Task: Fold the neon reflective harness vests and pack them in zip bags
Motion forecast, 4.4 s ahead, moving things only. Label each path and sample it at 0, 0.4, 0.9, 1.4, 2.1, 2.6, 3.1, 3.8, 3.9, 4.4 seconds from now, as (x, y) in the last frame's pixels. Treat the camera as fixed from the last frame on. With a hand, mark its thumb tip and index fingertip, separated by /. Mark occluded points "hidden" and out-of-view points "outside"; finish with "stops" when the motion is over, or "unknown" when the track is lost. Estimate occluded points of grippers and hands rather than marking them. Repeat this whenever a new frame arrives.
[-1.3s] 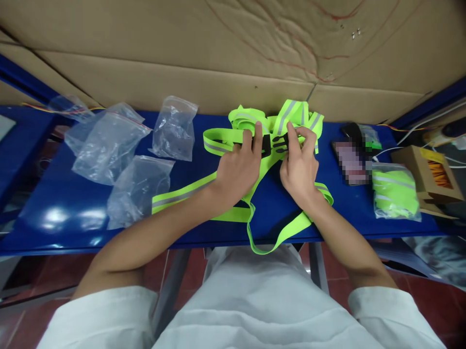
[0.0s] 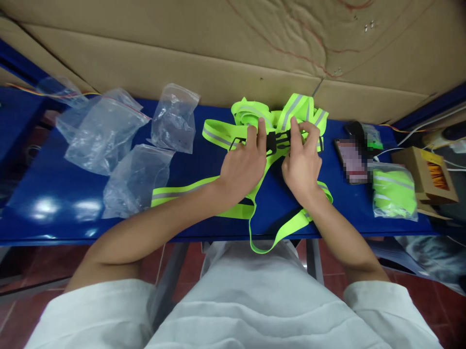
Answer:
neon reflective harness vest: (262, 182) (263, 184) (262, 182) (298, 137) (263, 165) (262, 162) (260, 160) (272, 139) (269, 140) (252, 139)
left hand: (259, 153)/(263, 119) (267, 162)/(271, 127) (278, 158)/(289, 108) (276, 124)/(282, 57) (261, 95)/(265, 92) (261, 104)/(262, 84) (255, 100)/(255, 100) (266, 76)/(269, 78) (267, 83)/(272, 81) (242, 54)/(247, 91)
right hand: (294, 153)/(290, 118) (288, 153)/(283, 121) (291, 145)/(287, 116) (294, 85)/(278, 64) (289, 70)/(259, 80) (269, 97)/(273, 96) (265, 105)/(285, 102) (299, 80)/(297, 80) (297, 80)/(294, 83) (280, 88)/(284, 72)

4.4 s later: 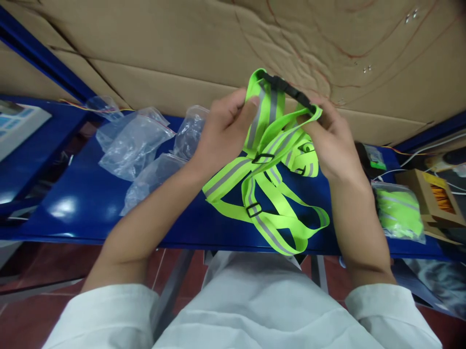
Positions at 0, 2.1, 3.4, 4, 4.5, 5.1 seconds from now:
neon reflective harness vest: (268, 157) (305, 151) (297, 155) (300, 160) (297, 161) (285, 168)
left hand: (268, 96)/(268, 121) (281, 156)/(276, 141) (271, 122)/(278, 78) (270, 111)/(287, 95) (291, 150)/(301, 132) (291, 130)/(289, 132)
right hand: (294, 118)/(297, 105) (334, 104)/(337, 79) (355, 116)/(329, 80) (311, 140)/(315, 90) (315, 124)/(309, 99) (301, 164)/(278, 109)

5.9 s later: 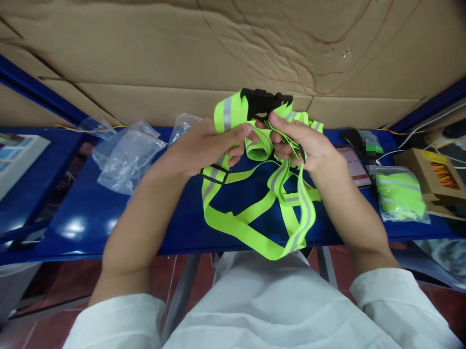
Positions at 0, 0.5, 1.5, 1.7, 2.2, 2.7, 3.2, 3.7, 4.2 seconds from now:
neon reflective harness vest: (258, 163) (256, 160) (255, 163) (258, 158) (255, 169) (252, 172) (254, 174) (259, 179) (273, 168)
left hand: (260, 121)/(256, 142) (254, 111)/(248, 118) (250, 102)/(245, 106) (245, 96)/(244, 114) (263, 112)/(260, 123) (258, 131)/(252, 123) (267, 139)/(265, 120) (269, 155)/(264, 136) (293, 184)/(295, 158)
right hand: (260, 112)/(271, 134) (264, 110)/(260, 123) (268, 116)/(274, 123) (270, 115)/(273, 118) (257, 123)/(261, 121) (258, 131)/(257, 107) (258, 123)/(250, 113) (255, 143)/(250, 130) (276, 102)/(278, 125)

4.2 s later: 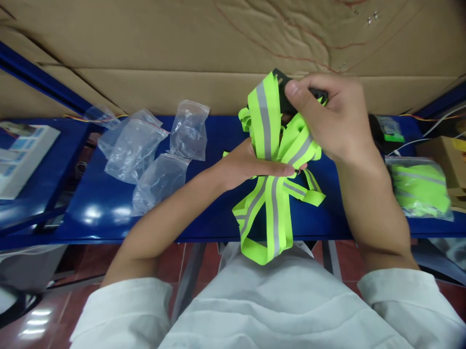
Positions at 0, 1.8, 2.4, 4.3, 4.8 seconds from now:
neon reflective harness vest: (278, 157) (274, 149) (283, 146) (261, 148) (274, 147)
left hand: (301, 175)/(304, 146) (276, 196)/(279, 192) (286, 179)/(305, 181) (279, 168)/(273, 168) (285, 183)/(287, 174)
right hand: (285, 78)/(285, 107) (286, 125)/(293, 131) (299, 136)/(287, 124) unknown

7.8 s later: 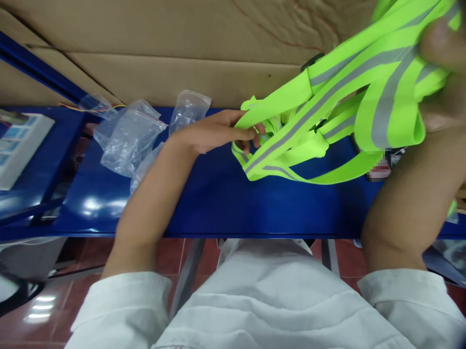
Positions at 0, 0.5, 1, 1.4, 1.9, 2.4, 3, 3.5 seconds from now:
neon reflective harness vest: (353, 97) (361, 87) (341, 93) (325, 101) (329, 95) (331, 96) (321, 102) (307, 124)
left hand: (260, 138)/(261, 136) (258, 147)/(253, 133) (269, 159)/(275, 121) (285, 114)/(273, 118) (303, 154)/(291, 160) (308, 154)/(283, 148) (294, 148)/(274, 147) (279, 160)/(298, 83)

